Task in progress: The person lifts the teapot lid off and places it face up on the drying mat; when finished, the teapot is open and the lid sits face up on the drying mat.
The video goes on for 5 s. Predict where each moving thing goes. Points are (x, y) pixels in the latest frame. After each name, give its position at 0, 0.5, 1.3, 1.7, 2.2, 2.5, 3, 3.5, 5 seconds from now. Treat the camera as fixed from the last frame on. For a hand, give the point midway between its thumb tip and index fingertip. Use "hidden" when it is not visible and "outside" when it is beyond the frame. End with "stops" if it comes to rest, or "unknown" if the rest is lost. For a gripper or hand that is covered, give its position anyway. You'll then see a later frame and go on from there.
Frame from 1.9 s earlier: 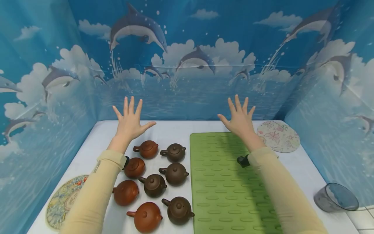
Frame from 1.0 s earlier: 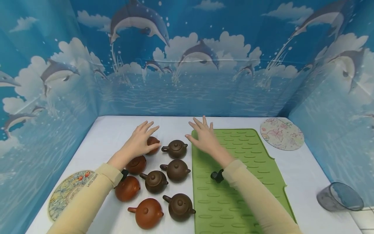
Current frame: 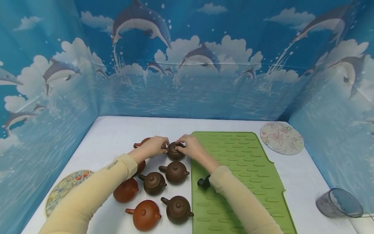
small dark brown teapot lid: (176, 148) (177, 146) (184, 139) (202, 138) (212, 142) stops
left hand: (174, 149) (174, 148) (175, 148) (175, 148) (174, 148) (175, 148) (175, 148) (174, 153) (173, 166)
right hand: (181, 146) (180, 147) (191, 137) (209, 135) (219, 138) (219, 140) (222, 139) (223, 137) (179, 167)

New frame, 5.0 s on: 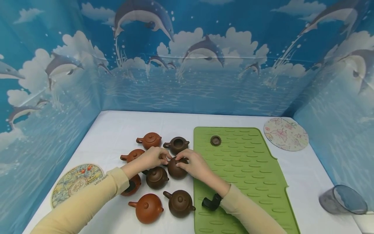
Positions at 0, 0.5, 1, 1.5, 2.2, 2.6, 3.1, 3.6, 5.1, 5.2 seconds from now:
dark brown teapot lid: (178, 164) (182, 160) (204, 155) (221, 150) (219, 156) stops
left hand: (175, 162) (175, 162) (175, 162) (175, 162) (175, 161) (175, 161) (176, 182) (178, 196) stops
right hand: (181, 163) (189, 155) (212, 151) (231, 146) (228, 151) (229, 150) (213, 162) (188, 192) (183, 199) (184, 198)

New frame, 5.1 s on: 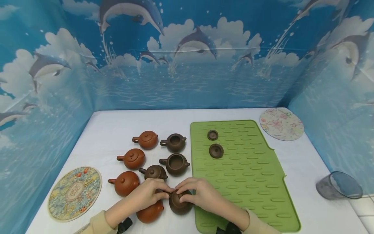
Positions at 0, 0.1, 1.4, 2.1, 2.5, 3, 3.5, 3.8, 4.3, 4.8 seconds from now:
dark brown teapot lid: (181, 198) (180, 198) (222, 168) (222, 174) stops
left hand: (178, 195) (178, 195) (178, 195) (179, 194) (178, 192) (161, 170) (152, 165) (153, 168) stops
right hand: (183, 197) (184, 195) (228, 164) (227, 168) (228, 166) (222, 156) (180, 157) (164, 165) (158, 172) (158, 173)

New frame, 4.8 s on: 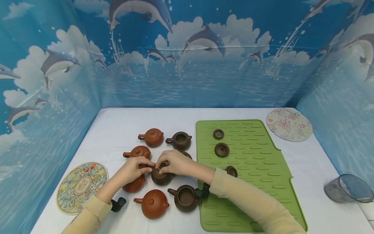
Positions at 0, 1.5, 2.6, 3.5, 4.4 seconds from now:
dark brown teapot lid: (160, 170) (201, 152) (238, 134) stops
left hand: (159, 168) (160, 168) (160, 168) (157, 168) (152, 199)
right hand: (164, 171) (209, 148) (246, 130) (249, 129) (180, 187)

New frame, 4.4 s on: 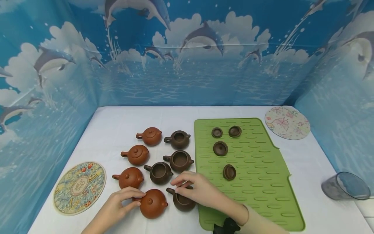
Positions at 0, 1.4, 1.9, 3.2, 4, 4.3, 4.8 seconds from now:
red clay teapot lid: (151, 201) (152, 201) (161, 198) (240, 147) stops
left hand: (151, 199) (150, 200) (150, 200) (151, 200) (150, 199) (150, 199) (140, 183)
right hand: (179, 187) (154, 202) (168, 191) (248, 143) (247, 145) (247, 146) (244, 138)

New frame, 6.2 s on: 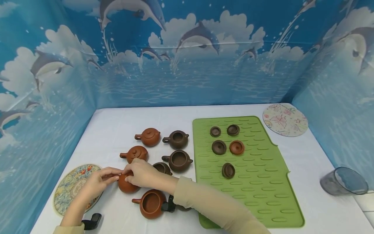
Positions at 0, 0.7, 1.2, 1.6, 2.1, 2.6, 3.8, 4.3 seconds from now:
red clay teapot lid: (128, 178) (128, 177) (146, 172) (184, 170) (222, 166) (246, 166) (243, 169) (243, 169)
left hand: (128, 174) (127, 175) (128, 175) (128, 175) (128, 175) (128, 175) (128, 174) (126, 151)
right hand: (131, 177) (133, 177) (156, 168) (189, 167) (231, 160) (252, 160) (252, 156) (210, 138)

